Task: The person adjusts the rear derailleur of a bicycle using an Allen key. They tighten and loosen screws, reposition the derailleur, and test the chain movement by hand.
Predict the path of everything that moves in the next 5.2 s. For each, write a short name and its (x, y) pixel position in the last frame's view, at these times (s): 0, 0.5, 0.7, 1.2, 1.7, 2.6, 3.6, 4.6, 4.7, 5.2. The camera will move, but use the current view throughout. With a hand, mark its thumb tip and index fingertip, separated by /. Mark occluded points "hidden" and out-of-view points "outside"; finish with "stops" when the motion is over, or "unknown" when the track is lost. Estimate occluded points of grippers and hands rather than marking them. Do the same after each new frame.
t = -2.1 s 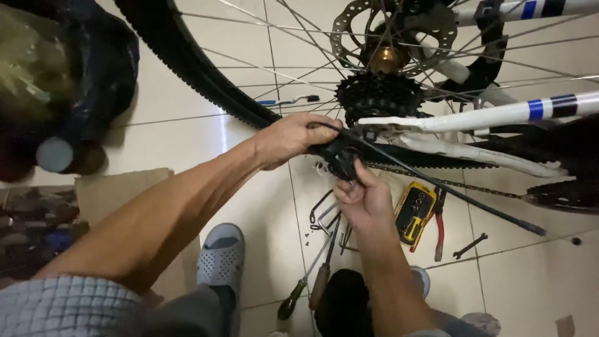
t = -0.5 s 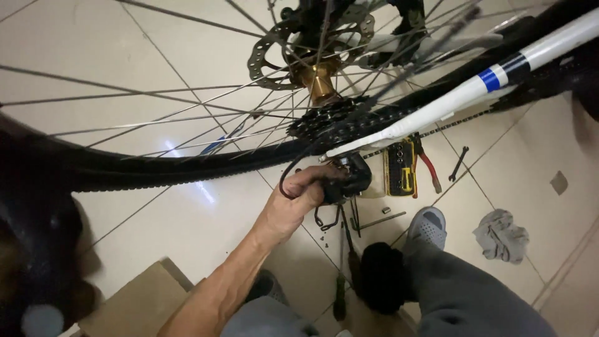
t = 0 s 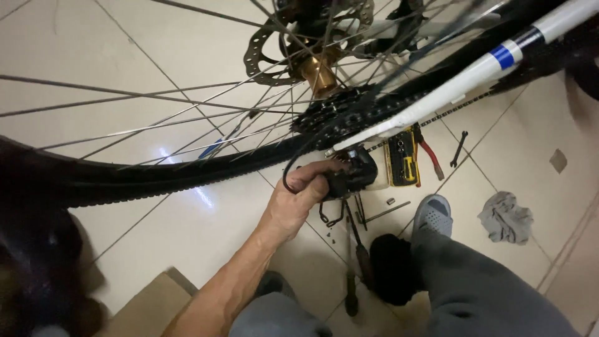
black rear derailleur: (351, 172) (351, 177) (356, 181) (350, 184) (348, 187) (343, 188) (339, 188) (340, 187) (340, 186) (341, 192)
white plastic stool: hidden hidden (524, 304) (500, 296) stops
left hand: (326, 175)/(339, 163) (327, 169)/(341, 166) (330, 172)/(345, 178) (329, 166)/(344, 172) (331, 174)/(336, 170) (337, 179)/(326, 154) (337, 166)/(337, 166) (326, 167)/(340, 162) (327, 167)/(340, 161) (336, 165)/(337, 173)

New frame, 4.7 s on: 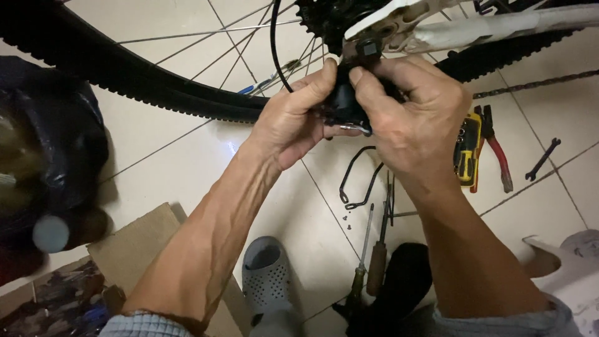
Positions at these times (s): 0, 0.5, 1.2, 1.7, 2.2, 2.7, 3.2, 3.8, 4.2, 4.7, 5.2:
black rear derailleur: (345, 99) (344, 106) (348, 103) (367, 103) (367, 102) (373, 106) (368, 102) (368, 100) (368, 102) (356, 99) (339, 101)
Z-shaped silver Allen key: hidden hidden hidden hidden (348, 253) (342, 245) (336, 238) stops
small black bolt: (332, 136) (332, 136) (332, 136) (332, 136) (332, 136) (332, 136) (339, 149) (350, 167) (388, 161) (376, 126) (368, 85)
left hand: (331, 64)/(356, 75) (339, 51)/(346, 84) (339, 52)/(346, 84) (345, 57)/(357, 85) (344, 60)/(353, 78) (348, 64)/(351, 84) (340, 58)/(353, 83) (342, 59)/(358, 85) (339, 56)/(355, 82) stops
right hand: (358, 69)/(357, 67) (357, 70)/(358, 57) (361, 65)/(360, 58) (427, 93)/(424, 91) (326, 223)/(320, 216) (325, 213)/(313, 208) (328, 147)/(329, 150) (358, 166)/(350, 155) (401, 165)/(406, 147) (384, 142)/(392, 111) (362, 95)/(376, 76)

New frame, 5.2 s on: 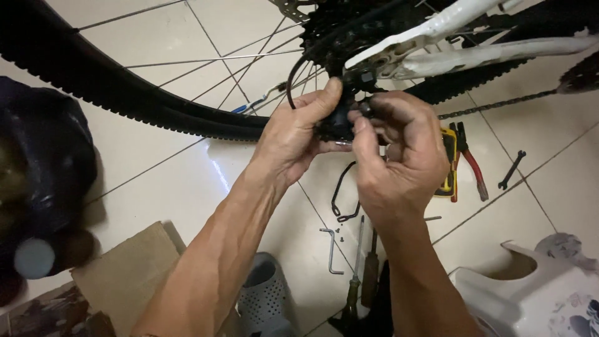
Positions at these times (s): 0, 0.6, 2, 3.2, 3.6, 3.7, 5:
black rear derailleur: (339, 122) (334, 125) (337, 125) (337, 121) (351, 120) (351, 121) (342, 119)
small black bolt: (365, 109) (350, 95) (344, 93) (345, 93) (345, 94) (346, 94) (348, 90)
left hand: (338, 82)/(353, 103) (336, 85)/(344, 107) (336, 95)/(350, 98) (334, 90)/(343, 103) (337, 92)/(330, 111) (337, 92)/(332, 110) (336, 91)/(341, 107)
right hand: (361, 117)/(374, 101) (351, 103)/(363, 96) (348, 101)/(356, 102) (343, 100)/(356, 110) (339, 99)/(356, 109) (340, 99)/(356, 110) (347, 94)/(357, 111)

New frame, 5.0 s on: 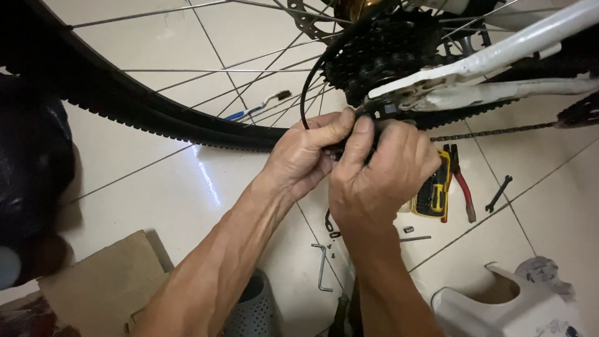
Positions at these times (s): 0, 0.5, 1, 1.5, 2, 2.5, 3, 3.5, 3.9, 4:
black rear derailleur: (356, 142) (362, 143) (362, 147) (379, 140) (378, 148) (378, 141) stops
long L-shaped Allen key: (415, 238) (415, 238) (415, 238) (415, 238) (415, 238) (398, 247) (436, 281) (475, 218) (459, 223) (458, 224)
left hand: (352, 113)/(354, 129) (350, 115)/(354, 130) (350, 119)/(340, 137) (348, 121)/(341, 132) (345, 130)/(348, 123) (344, 114)/(352, 122) (345, 114)/(360, 129) (348, 114)/(355, 133) (348, 114)/(363, 124) (348, 115)/(363, 125)
right hand: (368, 121)/(374, 137) (366, 126)/(374, 134) (368, 130)/(379, 137) (417, 197)/(414, 196) (393, 251)/(396, 236) (390, 256)/(377, 241) (400, 255)/(408, 264) (485, 203)/(510, 200) (475, 219)/(502, 229) (474, 220)/(501, 232)

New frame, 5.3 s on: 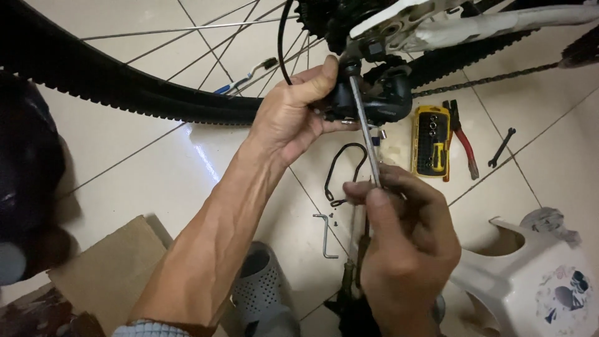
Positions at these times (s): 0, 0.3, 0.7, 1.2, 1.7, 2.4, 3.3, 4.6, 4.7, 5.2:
black rear derailleur: (369, 95) (371, 94) (372, 107) (370, 102) (371, 94) (374, 93) (371, 87) (378, 82) (379, 80) (378, 85)
long L-shaped Allen key: (367, 145) (369, 172) (328, 213) (306, 236) stops
Z-shaped silver Allen key: (326, 236) (326, 236) (326, 236) (326, 224) (332, 222) (373, 152) (367, 97) (324, 111) (319, 111) (316, 112)
left hand: (335, 64)/(355, 76) (334, 70)/(343, 75) (337, 92)/(333, 81) (333, 87)/(331, 79) (334, 64)/(342, 81) (336, 65)/(350, 78) (334, 61)/(329, 87) (336, 62)/(337, 95) (336, 62)/(330, 95) (337, 64)/(343, 90)
right hand: (379, 193)/(384, 178) (382, 211)/(378, 197) (329, 240)/(323, 231) (320, 233)/(330, 228) (325, 226)/(320, 217) (368, 142)/(368, 133) (355, 108)/(357, 111) (359, 101)/(368, 98) (356, 103)/(364, 96) (316, 113)/(344, 100)

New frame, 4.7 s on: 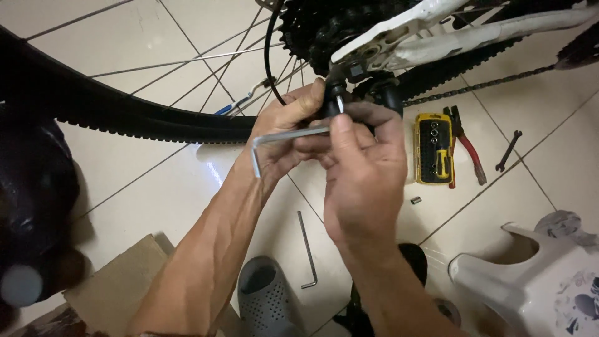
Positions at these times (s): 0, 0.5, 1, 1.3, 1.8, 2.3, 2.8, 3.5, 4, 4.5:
black rear derailleur: (362, 96) (362, 102) (347, 107) (356, 104) (357, 102) (359, 101) (366, 100) stops
Z-shaped silver Allen key: (294, 135) (293, 137) (397, 81) (398, 105) (387, 112) (387, 109) (385, 111) (380, 112) (380, 116) (374, 123)
left hand: (320, 83)/(318, 113) (320, 85)/(329, 108) (320, 85)/(343, 95) (319, 86)/(337, 101) (319, 89)/(328, 103) (320, 94)/(328, 107) (318, 90)/(345, 95) (318, 103)/(314, 124) (317, 102)/(312, 120) (322, 100)/(322, 110)
right hand: (340, 121)/(348, 113) (302, 132)/(328, 119) (361, 100)/(366, 101) (379, 104)/(394, 106) (377, 106)/(366, 107) (377, 106)/(390, 121) (383, 106)/(397, 126) (415, 99)/(417, 98) (420, 109)/(428, 118) (370, 132)/(406, 108)

